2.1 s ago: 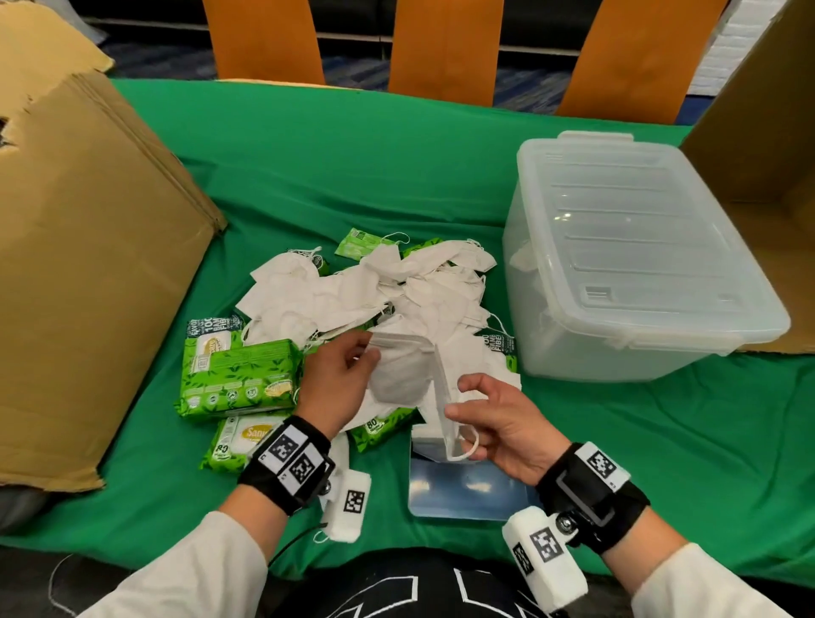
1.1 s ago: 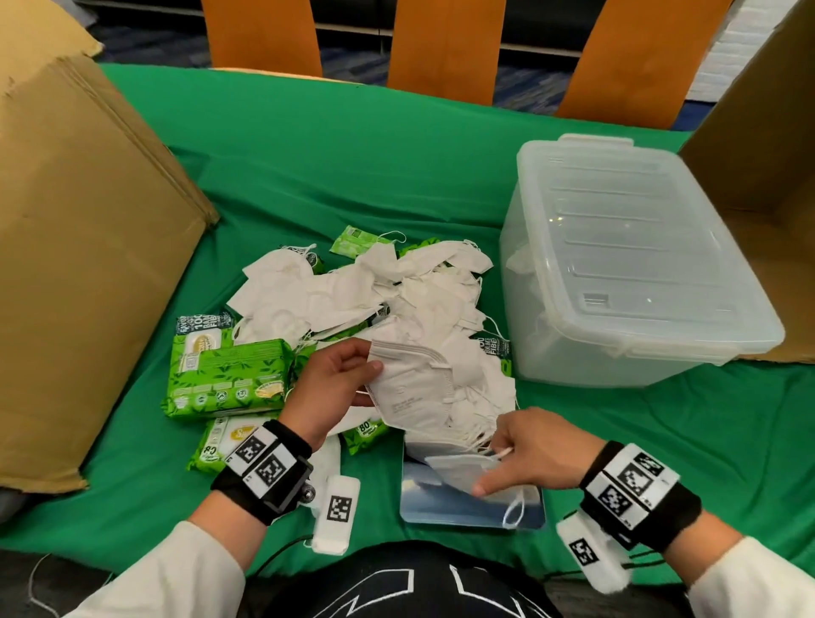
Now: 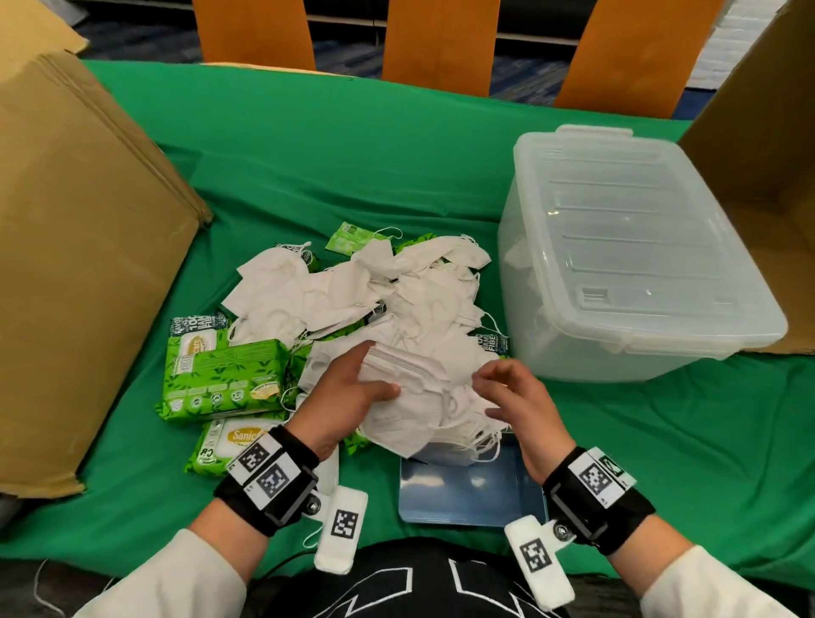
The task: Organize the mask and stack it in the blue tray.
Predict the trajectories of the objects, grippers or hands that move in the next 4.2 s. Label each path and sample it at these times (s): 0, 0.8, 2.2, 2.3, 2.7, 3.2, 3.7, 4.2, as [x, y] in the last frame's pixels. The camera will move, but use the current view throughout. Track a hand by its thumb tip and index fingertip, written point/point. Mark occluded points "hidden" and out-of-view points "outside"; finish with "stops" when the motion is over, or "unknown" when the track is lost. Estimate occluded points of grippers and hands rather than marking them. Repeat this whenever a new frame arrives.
white folded face mask: [405, 401] [407, 434] [450, 458] [449, 463] [455, 454] hidden hidden hidden
stack of white folded masks: [452, 447] [452, 447] [452, 447] [452, 447] [452, 447] [497, 467] [471, 453] [463, 448]
left hand: [400, 388]/[399, 352] [390, 423]/[391, 378] [425, 453]/[422, 444] [427, 462]/[425, 452] [423, 472]/[432, 440] [427, 455]/[449, 413] [431, 452]/[447, 414] [439, 456]/[446, 417]
right hand: [472, 384]/[478, 378] [455, 384]/[471, 392] [494, 449]/[499, 447] [493, 453]/[498, 450] [485, 440]/[490, 439] [505, 422]/[515, 428] [471, 442]/[467, 438] [488, 429]/[484, 438]

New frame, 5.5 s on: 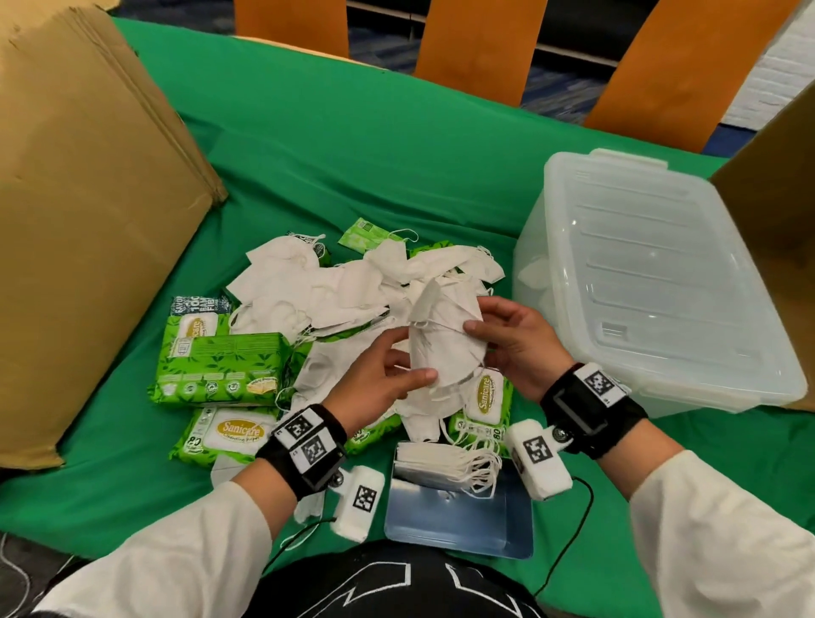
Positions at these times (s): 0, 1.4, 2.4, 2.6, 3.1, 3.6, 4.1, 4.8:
white folded face mask: [444, 334] [333, 387] [374, 317] [416, 347] [429, 448] [457, 413] [464, 416] [439, 420]
white folded face mask: hidden [448, 365] [463, 405] [460, 427] [494, 377] hidden hidden hidden
left hand: [434, 369]/[420, 334] [323, 395]/[318, 373] [349, 339]/[359, 303] [394, 362]/[408, 330] [408, 440]/[421, 422] [435, 395]/[452, 379] [462, 414]/[446, 354] [415, 408]/[422, 386]
right hand: [463, 328]/[462, 310] [456, 355]/[468, 359] [484, 372]/[483, 368] [477, 385]/[473, 382] [516, 383]/[513, 371] [489, 391]/[487, 387] [486, 388]/[491, 370] [497, 392]/[511, 405]

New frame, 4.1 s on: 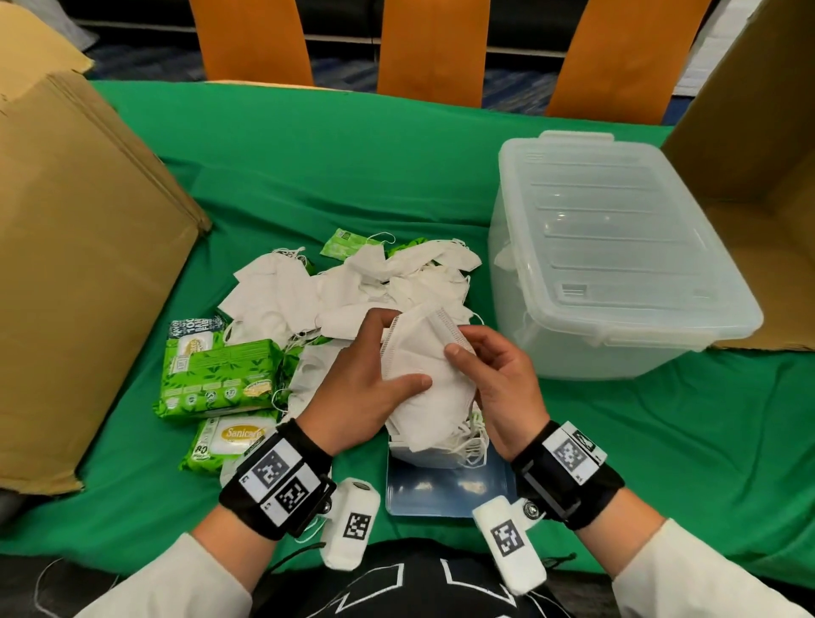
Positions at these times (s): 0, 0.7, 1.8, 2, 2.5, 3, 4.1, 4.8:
white folded face mask: [429, 376] [412, 386] [419, 401] [420, 407] [410, 432] [434, 449] [448, 440] hidden
left hand: [427, 374]/[407, 323] [389, 379]/[395, 359] [387, 366]/[393, 372] [389, 369]/[391, 383] [382, 406]/[389, 397] [406, 443]/[410, 435] [424, 444]/[439, 416] [422, 441]/[438, 400]
right hand: [446, 348]/[447, 330] [460, 353]/[475, 363] [444, 388]/[452, 387] [446, 392]/[451, 391] [457, 402]/[486, 403] [482, 439]/[487, 439] [470, 426]/[469, 409] [472, 429]/[481, 420]

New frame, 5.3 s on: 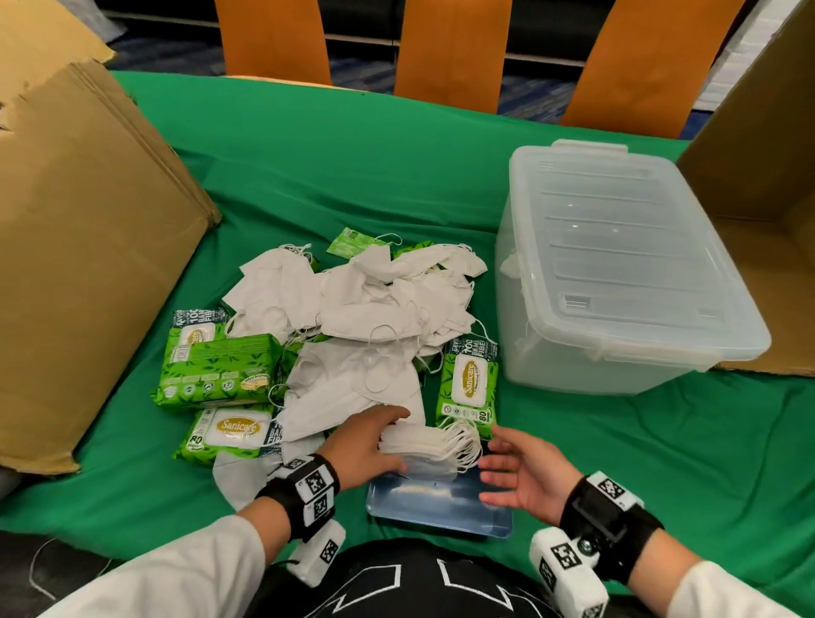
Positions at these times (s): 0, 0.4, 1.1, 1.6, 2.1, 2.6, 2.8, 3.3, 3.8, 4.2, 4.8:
white folded face mask: hidden hidden hidden hidden hidden hidden hidden hidden [380, 346] [377, 351] [268, 316]
left hand: [407, 463]/[407, 409] [407, 459]/[401, 419] [401, 476]/[400, 412] [394, 459]/[407, 414] [403, 438]/[399, 416] [387, 410]/[389, 396] [369, 359]/[367, 334] [360, 403]/[373, 403] [365, 346]/[364, 334] [369, 326]/[368, 319] [267, 311]/[254, 297]
right hand: [484, 433]/[484, 453] [469, 417]/[445, 433] [474, 422]/[452, 440] [475, 419]/[453, 432] [474, 423]/[451, 431] [513, 398]/[499, 409] [482, 347]/[467, 350] [432, 308]/[431, 322] [464, 306]/[474, 285] [409, 340]/[409, 344] [415, 332]/[419, 337]

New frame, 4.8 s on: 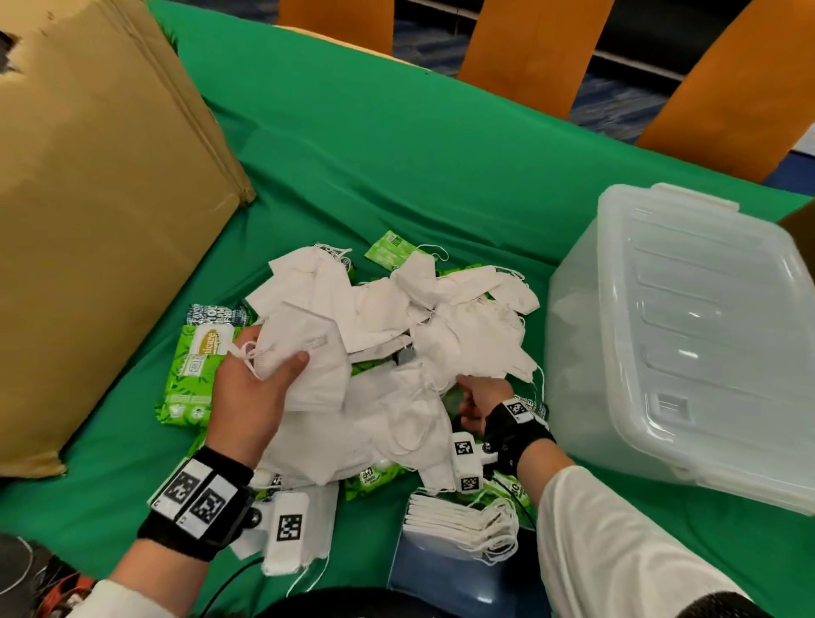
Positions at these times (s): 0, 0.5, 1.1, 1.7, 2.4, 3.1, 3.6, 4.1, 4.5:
white folded face mask: [303, 358] [332, 371] [315, 403] [312, 418] [355, 447] [405, 432] [455, 450] [425, 477] [478, 477]
white folded face mask: hidden [480, 342] [480, 342] [471, 365] [487, 375] [504, 440] [486, 492] [506, 472] hidden
left hand: [303, 353]/[290, 332] [316, 361]/[320, 348] [299, 390]/[303, 375] [301, 399]/[302, 386] [340, 427]/[348, 409] [384, 407]/[376, 379] [427, 431]/[406, 403] [390, 445]/[385, 445] [434, 481]/[440, 458]
right hand: [457, 379]/[461, 388] [463, 375]/[461, 375] [450, 365]/[449, 367] [486, 389]/[499, 366] [504, 397]/[510, 382] [528, 439]/[524, 417] [537, 454]/[514, 444] [517, 492]/[514, 460] [536, 467]/[507, 450]

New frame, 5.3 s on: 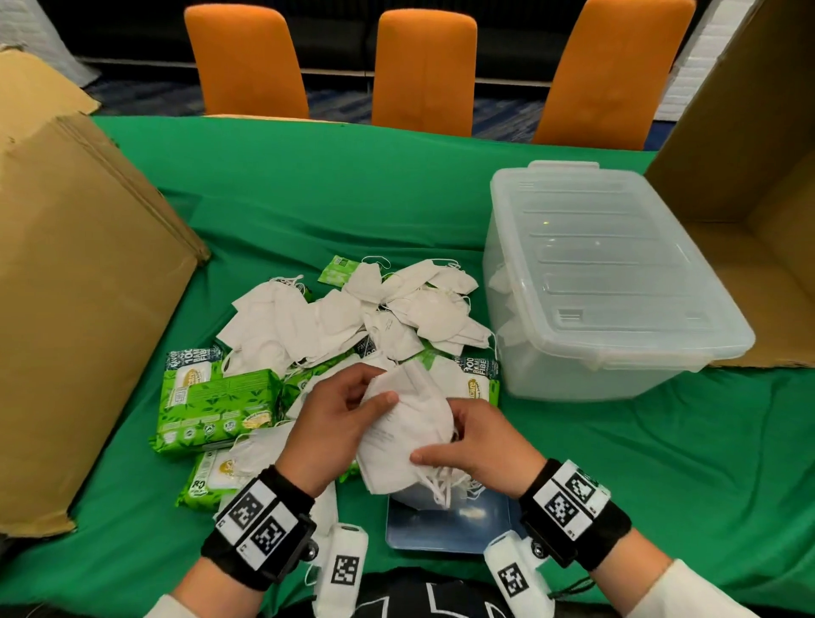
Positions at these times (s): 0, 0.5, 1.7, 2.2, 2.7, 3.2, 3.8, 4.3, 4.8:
white folded face mask: [405, 429] [404, 431] [431, 474] [440, 483] hidden hidden hidden hidden hidden
stack of white folded masks: [436, 492] [436, 492] [436, 492] [446, 476] [454, 476] [456, 477] [452, 474] [450, 473] [445, 478]
left hand: [391, 396]/[394, 384] [373, 424]/[371, 378] [393, 460]/[396, 452] [398, 513]/[407, 494] [434, 498]/[441, 434] [422, 486]/[441, 439] [421, 481]/[440, 437] [412, 479]/[439, 440] [421, 493]/[432, 437]
right hand: [415, 449]/[413, 428] [444, 405]/[468, 403] [491, 446]/[508, 449] [482, 490]/[488, 485] [495, 489]/[491, 487] [500, 444]/[495, 438] [481, 517]/[466, 485] [485, 490]/[474, 466] [466, 459]/[455, 475]

